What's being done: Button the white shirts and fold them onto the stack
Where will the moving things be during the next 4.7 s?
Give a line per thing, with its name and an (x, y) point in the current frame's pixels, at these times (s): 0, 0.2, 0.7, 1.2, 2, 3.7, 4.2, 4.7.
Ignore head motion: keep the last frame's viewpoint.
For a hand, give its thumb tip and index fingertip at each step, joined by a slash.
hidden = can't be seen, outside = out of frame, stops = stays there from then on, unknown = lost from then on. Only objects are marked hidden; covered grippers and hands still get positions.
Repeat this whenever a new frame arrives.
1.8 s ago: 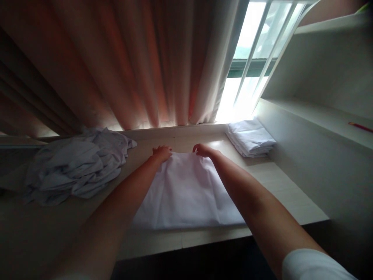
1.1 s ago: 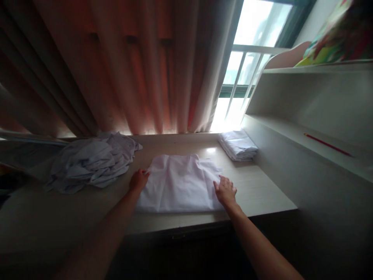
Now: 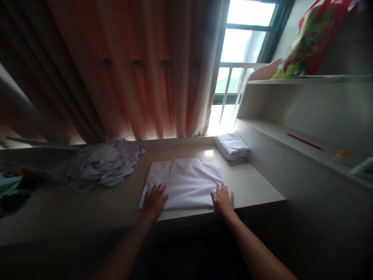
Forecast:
white shirt: (184, 184) (184, 188) (185, 187) (185, 189) (180, 196) (171, 199) (190, 191) (201, 195)
left hand: (166, 198)/(166, 188) (167, 198)/(166, 189) (166, 183)/(163, 175) (165, 184)/(162, 177) (158, 192)/(154, 184) (137, 190)/(141, 189) unknown
right hand: (213, 194)/(218, 185) (212, 192)/(217, 185) (204, 181)/(210, 174) (209, 182)/(218, 175) unknown

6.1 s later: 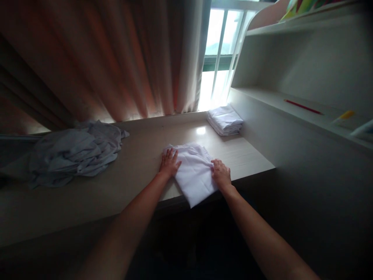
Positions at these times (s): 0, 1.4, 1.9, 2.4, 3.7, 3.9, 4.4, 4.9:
white shirt: (194, 171) (169, 192) (170, 191) (170, 190) (164, 176) (165, 177) (165, 176) (166, 167)
left hand: (180, 162)/(177, 151) (155, 182)/(158, 172) (143, 196)/(154, 188) (142, 216)/(156, 195) (144, 174)/(141, 173) (153, 172)/(152, 162) (160, 172)/(159, 163) (161, 164)/(160, 156)
right hand: (213, 168)/(211, 163) (181, 191)/(173, 181) (198, 182)/(186, 175) (201, 193)/(182, 187) (183, 158)/(182, 161) (172, 168)/(173, 158) (165, 179)/(171, 164) (165, 169)/(171, 157)

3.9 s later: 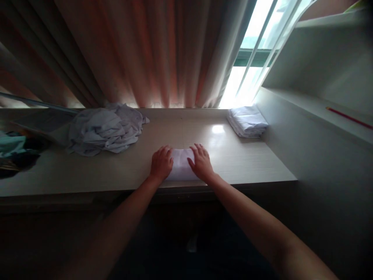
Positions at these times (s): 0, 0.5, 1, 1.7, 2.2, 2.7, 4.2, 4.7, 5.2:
white shirt: (181, 165) (179, 165) (181, 158) (186, 163) (193, 171) (203, 184) (250, 89) (253, 115) (252, 115)
left hand: (171, 158)/(170, 149) (175, 160)/(175, 152) (177, 153)/(177, 146) (181, 159)/(183, 151) (189, 166)/(193, 157) (197, 172)/(204, 164) (178, 160)/(178, 154) stops
right hand: (189, 158)/(191, 148) (180, 167)/(186, 155) (180, 158)/(187, 148) (184, 166)/(193, 156) (191, 179)/(201, 167) (221, 194)/(219, 191) (251, 93)/(250, 90) (257, 118)/(252, 119) (257, 123)/(256, 128)

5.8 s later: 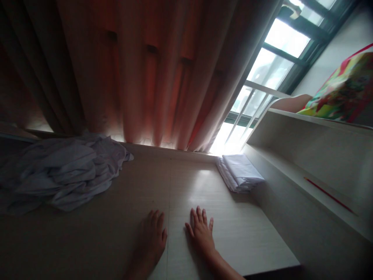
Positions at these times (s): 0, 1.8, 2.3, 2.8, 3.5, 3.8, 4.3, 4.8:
white long-sleeved shirt: (61, 171) (61, 171) (61, 171) (61, 171) (67, 171) (120, 209) outside outside
right hand: (187, 223)/(192, 210) (189, 225)/(193, 211) (188, 226)/(193, 212) (189, 226)/(192, 212) (187, 225)/(192, 211) (189, 225)/(193, 211) (194, 224)/(193, 212) (196, 256)/(194, 250)

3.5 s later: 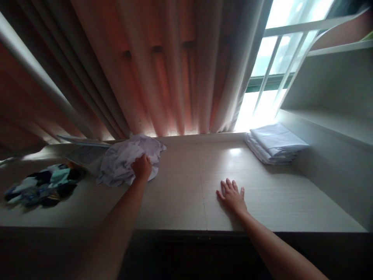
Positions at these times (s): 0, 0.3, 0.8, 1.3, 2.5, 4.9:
white long-sleeved shirt: (129, 160) (164, 178) (184, 221) (184, 224) outside (176, 192)
left hand: (149, 160)/(149, 160) (194, 183)/(195, 186) (222, 267)/(222, 276) outside unknown
right hand: (218, 191)/(222, 182) (220, 192)/(222, 182) (224, 190)/(222, 182) (227, 210)/(225, 207) (246, 264)/(244, 260) (230, 141)/(220, 138)

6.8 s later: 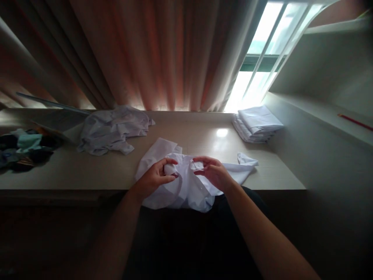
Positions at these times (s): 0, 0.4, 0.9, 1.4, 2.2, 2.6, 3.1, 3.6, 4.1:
left hand: (178, 177)/(178, 165) (181, 176)/(182, 175) (185, 173)/(183, 177) (186, 172)/(185, 179) (188, 175)/(188, 179) (188, 175)/(188, 178) (188, 175)/(188, 179) (187, 176)/(188, 182) (189, 176)/(188, 183)
right hand: (203, 169)/(196, 162) (196, 175)/(195, 174) (189, 180)/(191, 181) (188, 180)/(190, 178) (190, 180)/(189, 177) stops

